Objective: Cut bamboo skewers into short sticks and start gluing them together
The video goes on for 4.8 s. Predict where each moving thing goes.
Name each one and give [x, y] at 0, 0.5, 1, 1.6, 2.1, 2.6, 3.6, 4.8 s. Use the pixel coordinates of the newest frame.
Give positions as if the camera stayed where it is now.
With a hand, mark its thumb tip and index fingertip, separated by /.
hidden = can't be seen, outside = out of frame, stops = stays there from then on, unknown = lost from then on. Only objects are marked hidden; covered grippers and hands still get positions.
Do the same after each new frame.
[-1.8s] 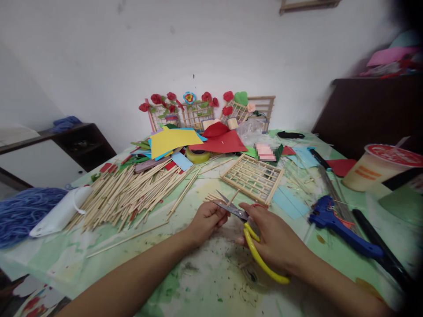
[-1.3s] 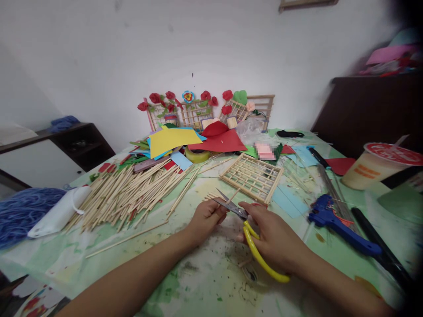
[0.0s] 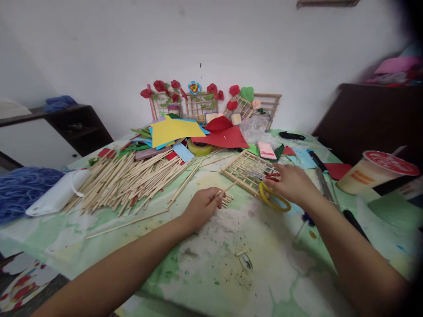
short bamboo skewer section: [224, 192] [226, 201] [228, 204] [226, 199] [219, 193] [223, 198] [210, 190] [210, 189]
small bamboo offcut: hidden hidden hidden hidden [235, 192] [232, 196] [221, 253] [242, 252]
left hand: [223, 195]/[223, 206] [222, 205]/[227, 203] [221, 209]/[223, 212] [223, 203]/[224, 207] [224, 192]/[221, 203] [228, 199]/[229, 203] [222, 188]/[224, 195] [222, 188]/[223, 191]
right hand: [264, 177]/[269, 167] [238, 204]/[234, 205] [241, 210]/[237, 211] [238, 205]/[236, 207] [238, 194]/[239, 202] [236, 195]/[235, 199] [222, 250]/[230, 259] [278, 196]/[281, 180]

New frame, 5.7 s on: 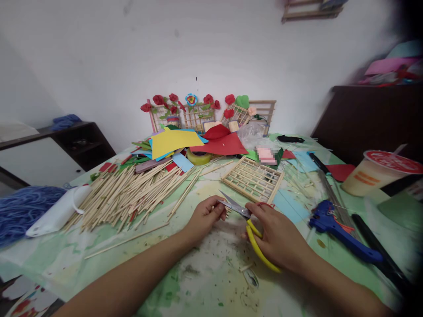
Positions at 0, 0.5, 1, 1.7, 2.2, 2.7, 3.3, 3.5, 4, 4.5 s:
left hand: [226, 204]/[228, 206] [228, 206]/[226, 217] [228, 208]/[228, 218] [229, 206]/[233, 210] [228, 209]/[228, 211] [229, 209]/[228, 219] [228, 209]/[228, 220] [229, 207]/[229, 219] [226, 201]/[228, 204] [228, 203]/[228, 213]
right hand: [243, 231]/[245, 209] [242, 236]/[243, 211] [241, 238]/[242, 212] [248, 226]/[247, 208] [242, 236]/[243, 208] [242, 237]/[242, 209] [245, 235]/[241, 214] [246, 233]/[243, 219] [249, 225]/[248, 214] [250, 226]/[247, 213]

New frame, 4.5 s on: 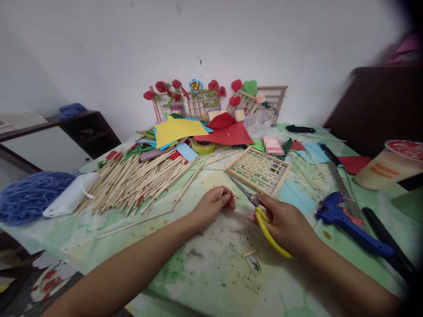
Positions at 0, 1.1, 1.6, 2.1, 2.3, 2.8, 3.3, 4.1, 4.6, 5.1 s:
scissors with red and yellow handles: [258, 206] [256, 208] [266, 197] [266, 196] [266, 197] [265, 197] [272, 191] [279, 186] [272, 189] [266, 195]
short bamboo stick: hidden [213, 194] [219, 196] [225, 198] [225, 197] [228, 191] [229, 194] [230, 201] stops
left hand: [233, 192]/[232, 202] [215, 180]/[220, 184] [232, 206]/[241, 197] [228, 201]/[233, 187] [228, 200]/[233, 188] [231, 196]/[235, 190] [242, 205]/[242, 210] outside unknown
right hand: [254, 215]/[252, 202] [253, 215]/[252, 203] [259, 204]/[263, 193] [262, 204]/[264, 193] [262, 205]/[264, 193] [261, 205]/[263, 194] [266, 198]/[269, 185] [270, 193]/[274, 180] [265, 196]/[269, 184] [263, 202]/[262, 188]

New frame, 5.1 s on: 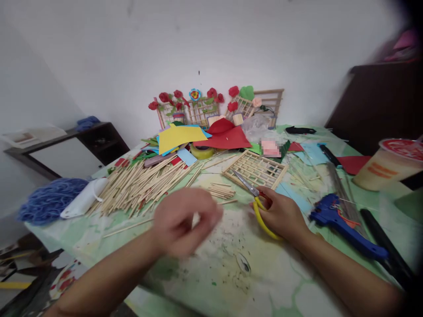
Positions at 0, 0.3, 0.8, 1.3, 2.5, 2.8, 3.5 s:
left hand: [205, 218]/[213, 214] [200, 182]/[204, 182] [184, 178]/[189, 179] [164, 173]/[167, 172] [171, 166]/[173, 170] [173, 169]/[174, 171] [173, 179]/[174, 180]

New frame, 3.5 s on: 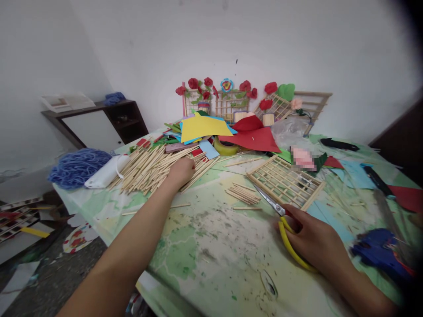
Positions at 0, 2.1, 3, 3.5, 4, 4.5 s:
scissors with red and yellow handles: [284, 217] [285, 218] [284, 216] [300, 211] [305, 208] [303, 211]
short bamboo stick: [248, 209] [248, 209] [240, 194] [236, 185] [238, 190] [252, 203]
long bamboo skewer: hidden [208, 152] [250, 209] [248, 175] [240, 187] [250, 208]
left hand: [194, 171]/[193, 172] [207, 159]/[200, 168] [242, 205]/[234, 210] [241, 187]/[235, 196] [248, 191]/[246, 191] [260, 213]/[261, 213]
right hand: [282, 222]/[281, 208] [288, 227]/[280, 212] [289, 227]/[282, 215] [300, 222]/[299, 198] [292, 205]/[291, 202] [260, 192]/[262, 205]

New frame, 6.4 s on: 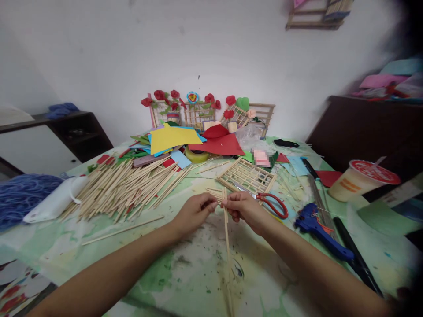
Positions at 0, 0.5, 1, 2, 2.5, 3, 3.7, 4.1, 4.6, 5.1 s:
short bamboo stick: [224, 204] [222, 225] [213, 202] [220, 207] [220, 210] [222, 205] [216, 210] stops
long bamboo skewer: [228, 247] [231, 260] [203, 175] [226, 175] [220, 182] [230, 180] [220, 179] stops
left hand: [218, 205]/[219, 209] [219, 217]/[234, 208] [219, 206]/[223, 203] [222, 221]/[225, 217] [213, 212]/[218, 204] [217, 203]/[222, 199] stops
right hand: [222, 202]/[230, 209] [220, 218]/[226, 221] [222, 198]/[221, 201] [219, 201]/[222, 210] [220, 207]/[220, 212] [223, 202]/[218, 203] [218, 213]/[217, 220] [217, 213]/[216, 220] [215, 217]/[216, 221] [215, 217]/[214, 220]

